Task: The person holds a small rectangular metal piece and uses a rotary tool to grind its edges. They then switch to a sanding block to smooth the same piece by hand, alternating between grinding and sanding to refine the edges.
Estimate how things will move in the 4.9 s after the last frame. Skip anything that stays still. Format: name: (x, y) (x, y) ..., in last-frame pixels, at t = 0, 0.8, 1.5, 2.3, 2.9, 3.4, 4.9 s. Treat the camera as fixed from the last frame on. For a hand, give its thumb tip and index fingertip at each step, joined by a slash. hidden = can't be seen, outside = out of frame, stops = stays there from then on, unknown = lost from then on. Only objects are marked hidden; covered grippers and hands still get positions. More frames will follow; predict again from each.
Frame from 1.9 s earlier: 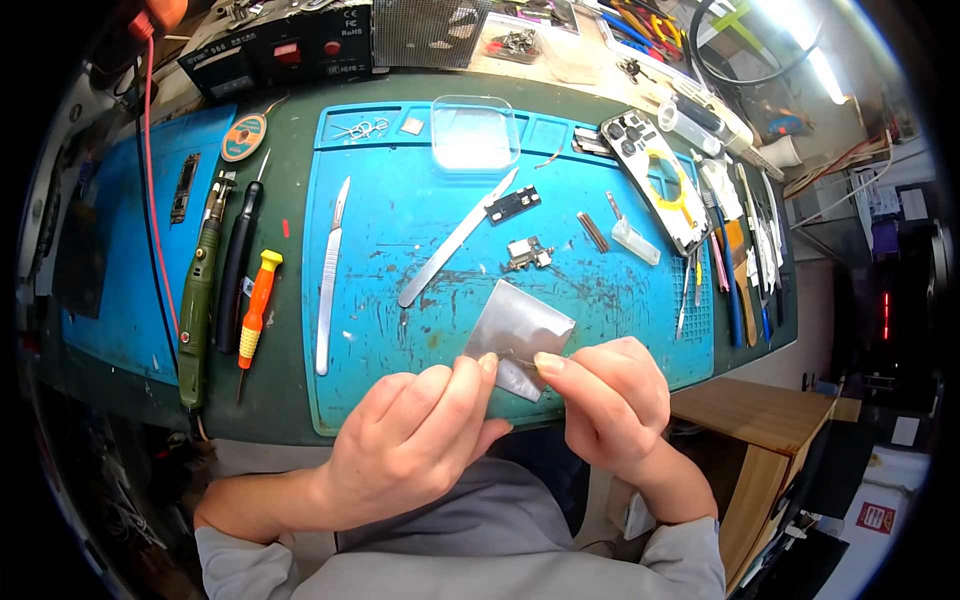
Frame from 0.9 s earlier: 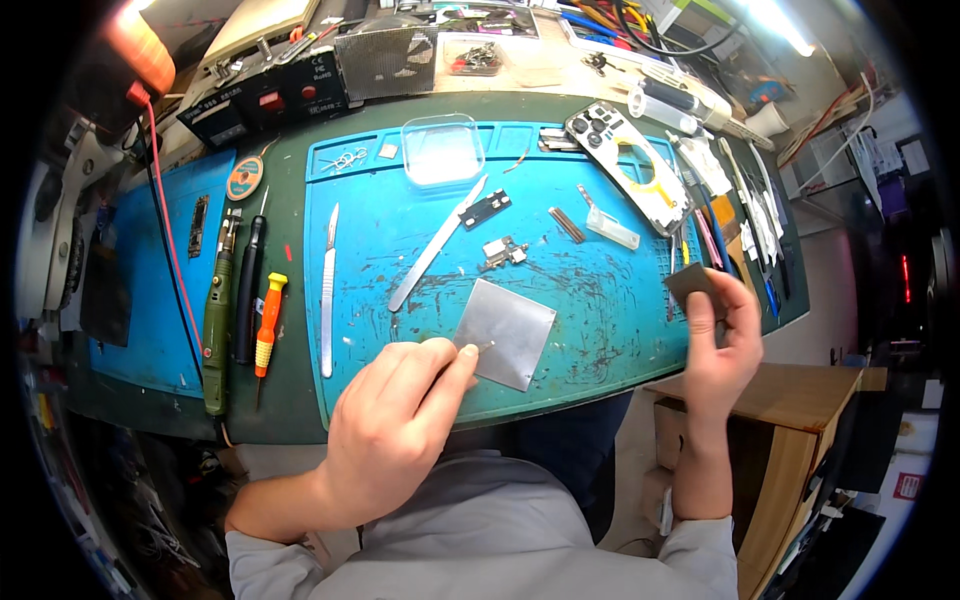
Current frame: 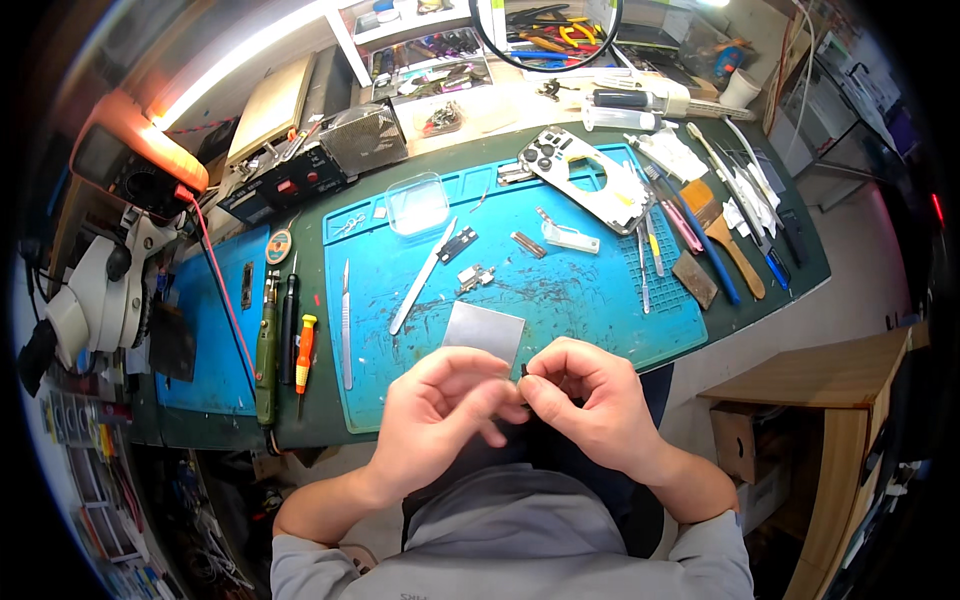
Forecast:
small thin metal piece: (522, 374) (564, 350) (520, 335) (490, 362) (501, 349) (508, 341) (517, 318)
square silver metal plate: (483, 337) (482, 350) (367, 258) stops
green rotary tool: (267, 352) (267, 352) (267, 352) (267, 352) (267, 352) (277, 336) (473, 460)
left hand: (495, 391)/(499, 368) (466, 367)/(484, 311) (354, 267)/(346, 232) (477, 373)/(480, 364) (469, 376)/(475, 355) (283, 369)/(261, 351) (459, 505)/(493, 450)
right hand: (519, 391)/(517, 387) (568, 363)/(572, 361) (536, 336)/(522, 335) (496, 372)/(497, 369) (507, 356)/(507, 354) (517, 342)/(509, 342) (516, 311)/(507, 294)

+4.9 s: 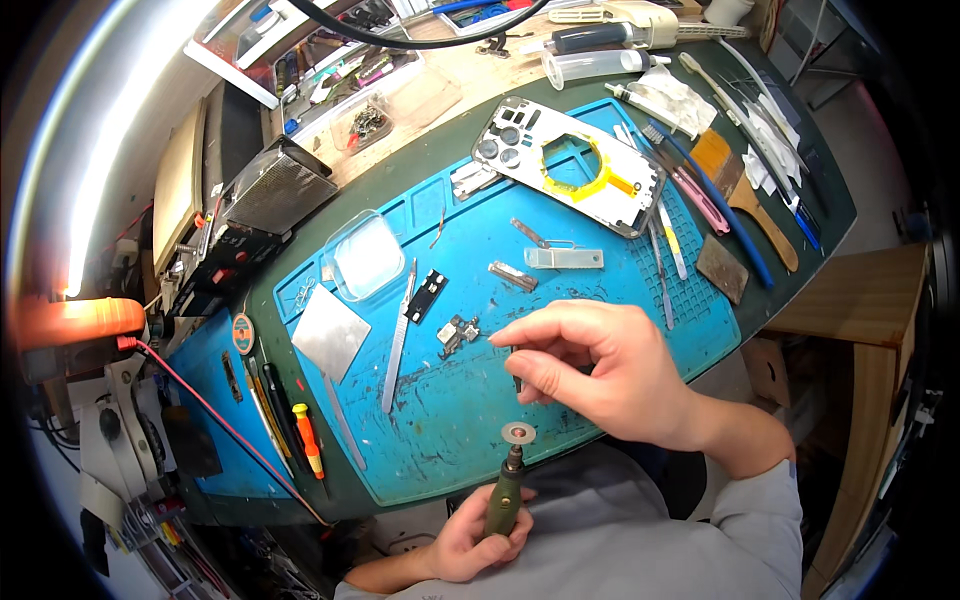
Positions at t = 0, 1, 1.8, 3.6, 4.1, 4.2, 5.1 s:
green rotary tool: (504, 498) (496, 480) stops
left hand: (499, 547)/(523, 480) (491, 526)/(506, 449) stops

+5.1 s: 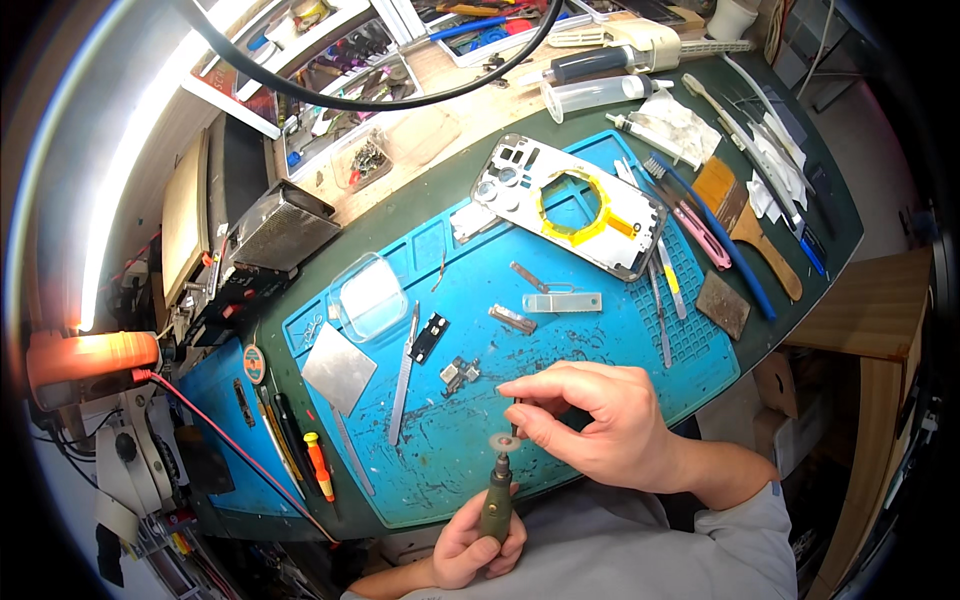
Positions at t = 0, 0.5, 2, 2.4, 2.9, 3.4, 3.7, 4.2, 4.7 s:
small thin metal piece: (514, 418) (517, 414) (551, 466) (562, 459) (551, 466) (549, 455) (613, 375) (687, 358) (709, 383)
green rotary tool: (497, 505) (496, 507) (471, 486) (423, 481) (451, 452) (450, 452) (289, 539) (246, 487) (254, 495)
left hand: (487, 547)/(510, 476) (483, 549)/(510, 474) (547, 482)/(498, 482) (518, 479)/(469, 466) (537, 481)/(497, 446) (531, 478)/(498, 442) (351, 521)/(317, 492) (275, 473)/(249, 464) (212, 497)/(212, 486)
right hand: (513, 416)/(504, 390) (518, 413)/(510, 384) (559, 467)/(552, 459) (574, 448)/(565, 443) (567, 464)/(557, 461) (572, 449)/(562, 451) (624, 386)/(620, 385) (693, 368)/(688, 356) (710, 395)/(710, 381)

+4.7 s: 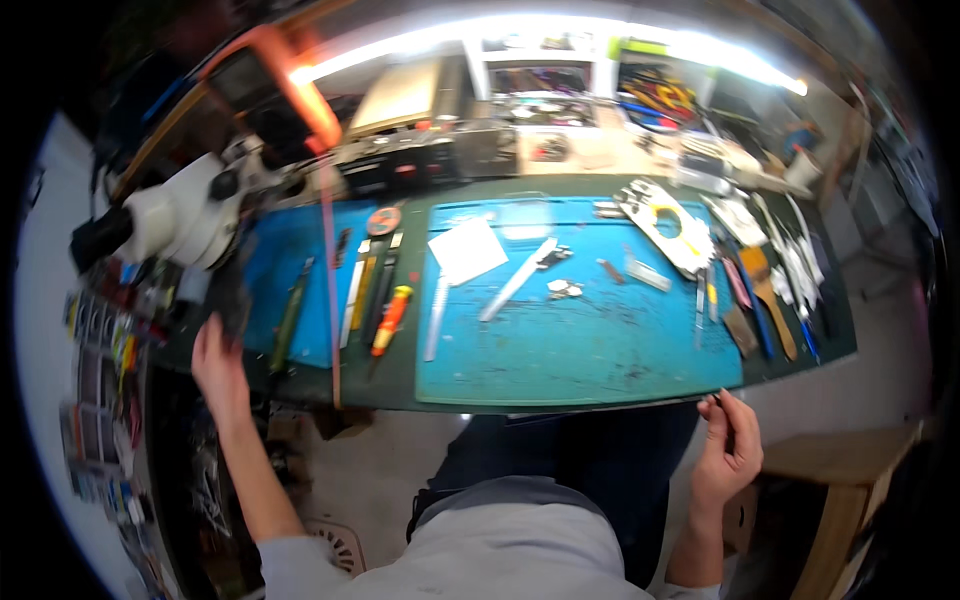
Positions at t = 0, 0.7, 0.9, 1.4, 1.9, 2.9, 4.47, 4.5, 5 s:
small thin metal piece: (717, 394) (679, 384) (667, 381) (634, 371) (672, 368) (642, 363) hidden hidden (589, 376)
square silver metal plate: (466, 250) (466, 250) (466, 250) (466, 250) (466, 250) (466, 250) (595, 345) (596, 347) (619, 330)
dark sandpaper sheet: (225, 300) (474, 406) (476, 378) (565, 353) (555, 365) (547, 367) (690, 458) (680, 453) (544, 364)
left hand: (212, 319)/(216, 313) (486, 480)/(428, 432) (423, 434)/(365, 372) (494, 391)/(366, 359) (618, 441)/(632, 374) (617, 431)/(626, 368) (578, 332)/(587, 310) (576, 327)/(588, 305) (554, 434)/(580, 385)
right hand: (714, 407)/(718, 391) (533, 459)/(528, 443) (571, 410)/(566, 393) (648, 378)/(642, 367) (678, 374)/(676, 360) (671, 386)/(654, 358) (724, 491)/(721, 489) (718, 485)/(714, 483) (604, 373)/(595, 367)

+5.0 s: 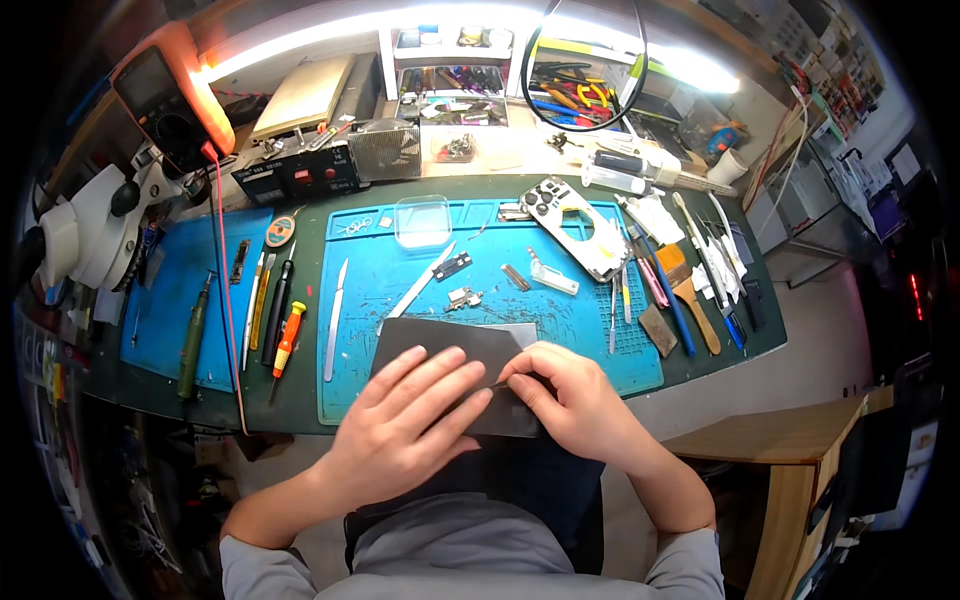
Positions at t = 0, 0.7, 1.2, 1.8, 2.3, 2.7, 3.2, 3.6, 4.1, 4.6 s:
small thin metal piece: (498, 385) hidden hidden (531, 365) (535, 374) (537, 373) (537, 375) (541, 376) (538, 372) (535, 370)
left hand: (468, 446)/(488, 396) (377, 404)/(408, 371) (513, 459)/(506, 388) (522, 437)/(514, 382) (527, 431)/(518, 383) stops
right hand: (513, 381)/(504, 376) (550, 393)/(541, 385) (548, 398)/(540, 388) (564, 398)/(543, 362) (568, 407)/(543, 370) (570, 405)/(543, 367) (570, 407)/(543, 370) (573, 407)/(546, 372) (570, 405)/(544, 367) (567, 402)/(541, 366)

